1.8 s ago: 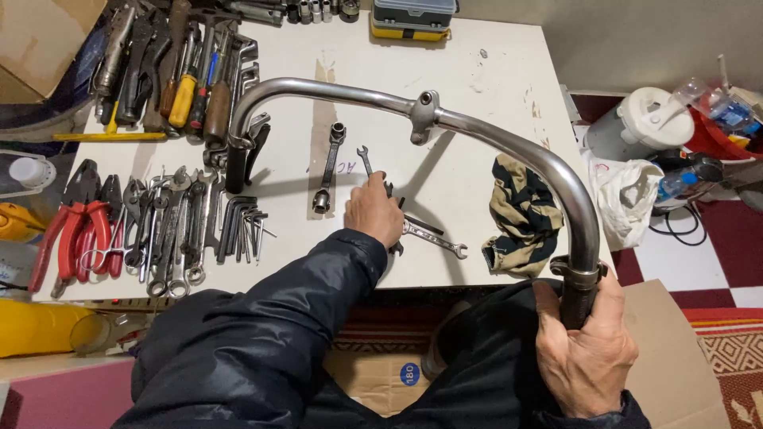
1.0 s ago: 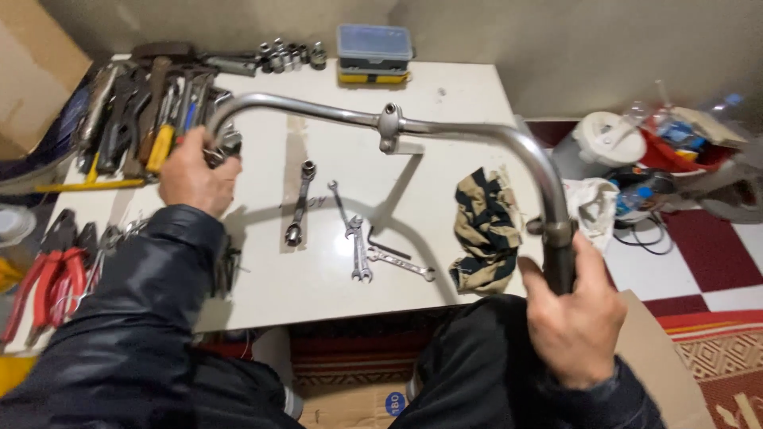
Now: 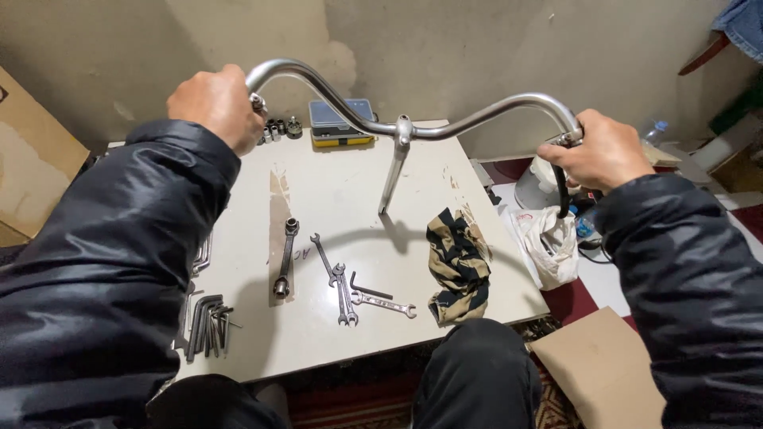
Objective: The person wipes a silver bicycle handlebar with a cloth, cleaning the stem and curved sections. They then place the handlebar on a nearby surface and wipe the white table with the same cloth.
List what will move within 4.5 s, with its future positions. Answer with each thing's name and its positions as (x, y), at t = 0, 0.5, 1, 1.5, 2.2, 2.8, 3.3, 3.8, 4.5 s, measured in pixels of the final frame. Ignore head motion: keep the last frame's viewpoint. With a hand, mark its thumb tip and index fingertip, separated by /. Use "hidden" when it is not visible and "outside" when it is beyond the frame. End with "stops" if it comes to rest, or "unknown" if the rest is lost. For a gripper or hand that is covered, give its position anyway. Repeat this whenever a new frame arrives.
silver bicycle handlebar with stem: (403, 131) (402, 126) (403, 124) (405, 125) (409, 123) (390, 119) (394, 116) (396, 118) (388, 122)
left hand: (248, 114)/(231, 101) (254, 115)/(243, 99) (261, 105)/(250, 91) (267, 106)/(258, 95) (272, 105)/(261, 91) (244, 120)/(232, 115) (265, 94)/(255, 117) (268, 89)/(247, 115) (259, 138)/(234, 144)
right hand: (539, 145)/(566, 146) (543, 133)/(574, 127) (543, 128)/(576, 124) (542, 131)/(576, 129) (543, 130)/(583, 119) (543, 128)/(559, 95) (550, 141)/(559, 113) (547, 138)/(565, 134) (541, 142)/(560, 124)

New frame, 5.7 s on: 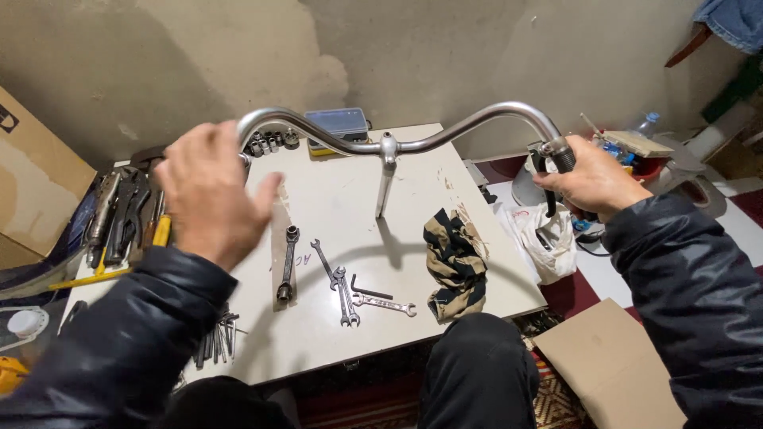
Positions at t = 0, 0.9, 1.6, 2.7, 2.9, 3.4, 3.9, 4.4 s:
silver bicycle handlebar with stem: (389, 148) (367, 148) (287, 136) (312, 121) (307, 115) (317, 111) (305, 108) (262, 104)
black and beige striped cloth: (454, 265) (454, 265) (454, 265) (394, 285) (404, 279) (376, 273) (438, 251) (472, 267)
left hand: (280, 175)/(233, 131) (382, 124)/(402, 132) (321, 117)/(304, 117) (352, 117)/(331, 102) (346, 107)/(323, 99) (358, 110)/(337, 86) (344, 101)/(321, 82) (304, 92)/(277, 73)
right hand: (535, 179)/(546, 161) (515, 281)/(544, 238) (452, 293)/(458, 247) (398, 293)/(398, 284) (416, 277)/(412, 262) (395, 316)/(388, 263) (461, 250)/(470, 229) (527, 268)/(507, 242)

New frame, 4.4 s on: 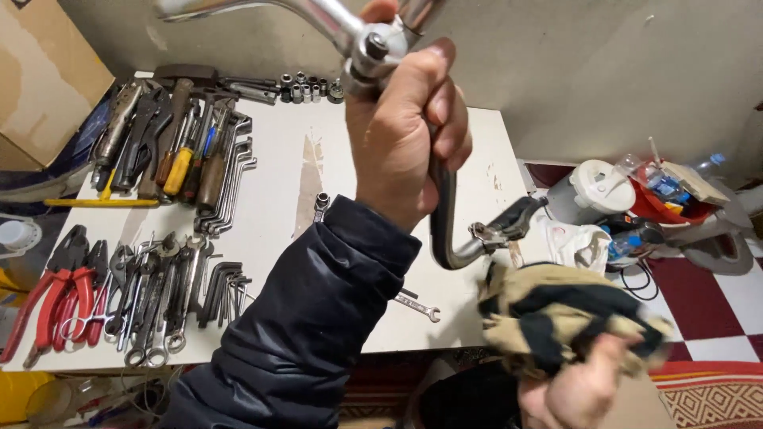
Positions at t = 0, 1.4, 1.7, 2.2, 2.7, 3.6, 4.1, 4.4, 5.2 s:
silver bicycle handlebar with stem: (374, 55) (431, 100) (444, 107) (490, 142) (488, 143) (497, 128) (488, 122) (509, 112) (519, 121)
black and beige striped cloth: (565, 319) (464, 284) (533, 292) (496, 271) (546, 261) (482, 284) (694, 198) (653, 185) (681, 207)
left hand: (439, 52)/(410, 14) (509, 99)/(483, 32) (516, 119)/(492, 48) (548, 173)/(536, 93) (553, 162)/(537, 85) (461, 114)/(531, 86) (450, 107)/(500, 96) (520, 129)/(529, 134) (532, 146)/(528, 143)
right hand: (627, 333)/(595, 288) (499, 232)/(477, 243) (601, 280)/(571, 252) (491, 263)/(502, 249) (608, 239)/(591, 216) (516, 199)/(510, 207) (632, 218)/(744, 227) (574, 131)/(636, 109) (565, 167)/(616, 96)

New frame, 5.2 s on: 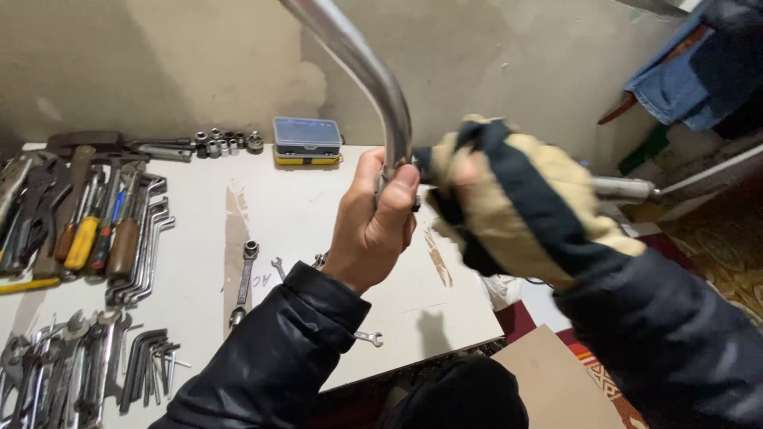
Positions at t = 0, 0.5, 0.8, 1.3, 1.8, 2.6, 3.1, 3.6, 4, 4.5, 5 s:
silver bicycle handlebar with stem: (399, 155) (412, 170) (394, 162) (388, 164) (409, 172) (354, 135) (322, 147) (348, 161) (395, 199) (400, 214) (360, 183)
black and beige striped cloth: (519, 203) (518, 276) (535, 225) (503, 250) (465, 269) (572, 231) (420, 253) (405, 289) (465, 289) (493, 264) (559, 216)
left hand: (410, 172)/(412, 170) (420, 186)/(422, 178) (401, 169)/(406, 171) (394, 173)/(398, 164) (420, 191)/(406, 155) (358, 144)/(365, 149) (281, 128)/(335, 127) (315, 141)/(372, 148) (376, 211)/(344, 167) (376, 225)/(333, 247) (339, 202)/(299, 241)
right hand: (438, 185)/(459, 131) (511, 235)/(528, 210) (556, 230)/(561, 201) (528, 208)/(544, 194) (455, 194)/(444, 186) (595, 189)/(604, 152) (448, 297)/(446, 254) (370, 288)/(374, 272) (435, 289)/(431, 283) (475, 263)/(477, 247) (592, 227)/(625, 246)

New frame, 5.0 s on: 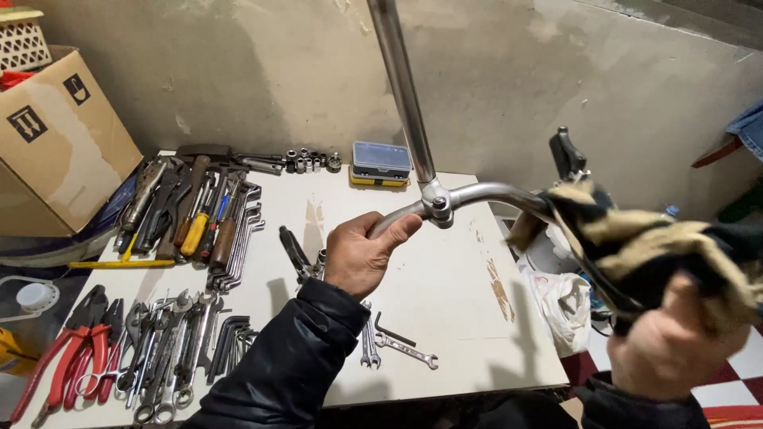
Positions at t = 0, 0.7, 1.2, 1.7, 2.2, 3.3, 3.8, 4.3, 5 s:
silver bicycle handlebar with stem: (436, 203) (406, 190) (407, 194) (430, 215) (429, 213) (438, 224) (438, 225) (430, 214) (429, 224)
black and beige striped cloth: (638, 256) (452, 316) (453, 252) (455, 207) (527, 245) (519, 260) (471, 212) (511, 240) (582, 237)
left hand: (416, 218)/(376, 249) (385, 204)/(369, 230) (387, 210)/(372, 234) (408, 229)/(388, 252) (405, 226)/(367, 256) (415, 232)/(396, 258) (413, 229)/(396, 257) (403, 221)/(388, 256) (401, 232)/(384, 258)
right hand: (678, 271)/(717, 296) (449, 335)/(440, 292) (484, 245)/(472, 233) (481, 189)/(461, 179) (545, 221)/(544, 203) (516, 265)/(512, 228) (493, 223)/(475, 201) (540, 245)/(526, 198) (614, 208)/(584, 201)

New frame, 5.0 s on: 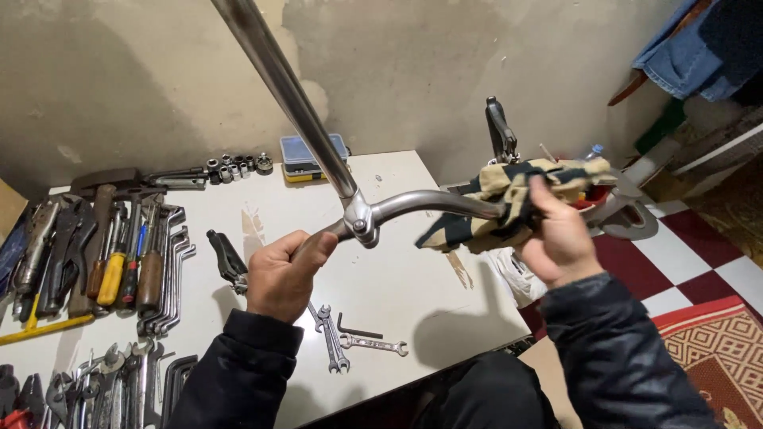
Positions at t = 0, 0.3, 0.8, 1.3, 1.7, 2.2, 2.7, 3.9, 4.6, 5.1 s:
silver bicycle handlebar with stem: (360, 222) (364, 224) (387, 236) (379, 225) (377, 219) (387, 223) (385, 221) (387, 222) (385, 235) (377, 225)
black and beige striped cloth: (513, 205) (501, 211) (501, 204) (454, 195) (465, 194) (444, 201) (464, 203) (482, 218) (483, 234) (446, 215)
left hand: (331, 237)/(320, 268) (337, 238)/(323, 268) (360, 251)/(339, 274) (361, 245)/(344, 273) (352, 242)/(336, 271) (365, 248)/(347, 272) (362, 242)/(346, 276) (362, 242)/(344, 278) (360, 251)/(341, 275) (356, 245)/(338, 276)
right hand: (537, 171)/(510, 167) (504, 183)/(496, 179) (488, 189)/(493, 191) (464, 168)/(453, 167) (486, 169)/(478, 167) (448, 169)/(440, 172) (465, 166)/(458, 165) (490, 179)/(484, 180) (490, 190)/(483, 196) (458, 176)/(453, 184)

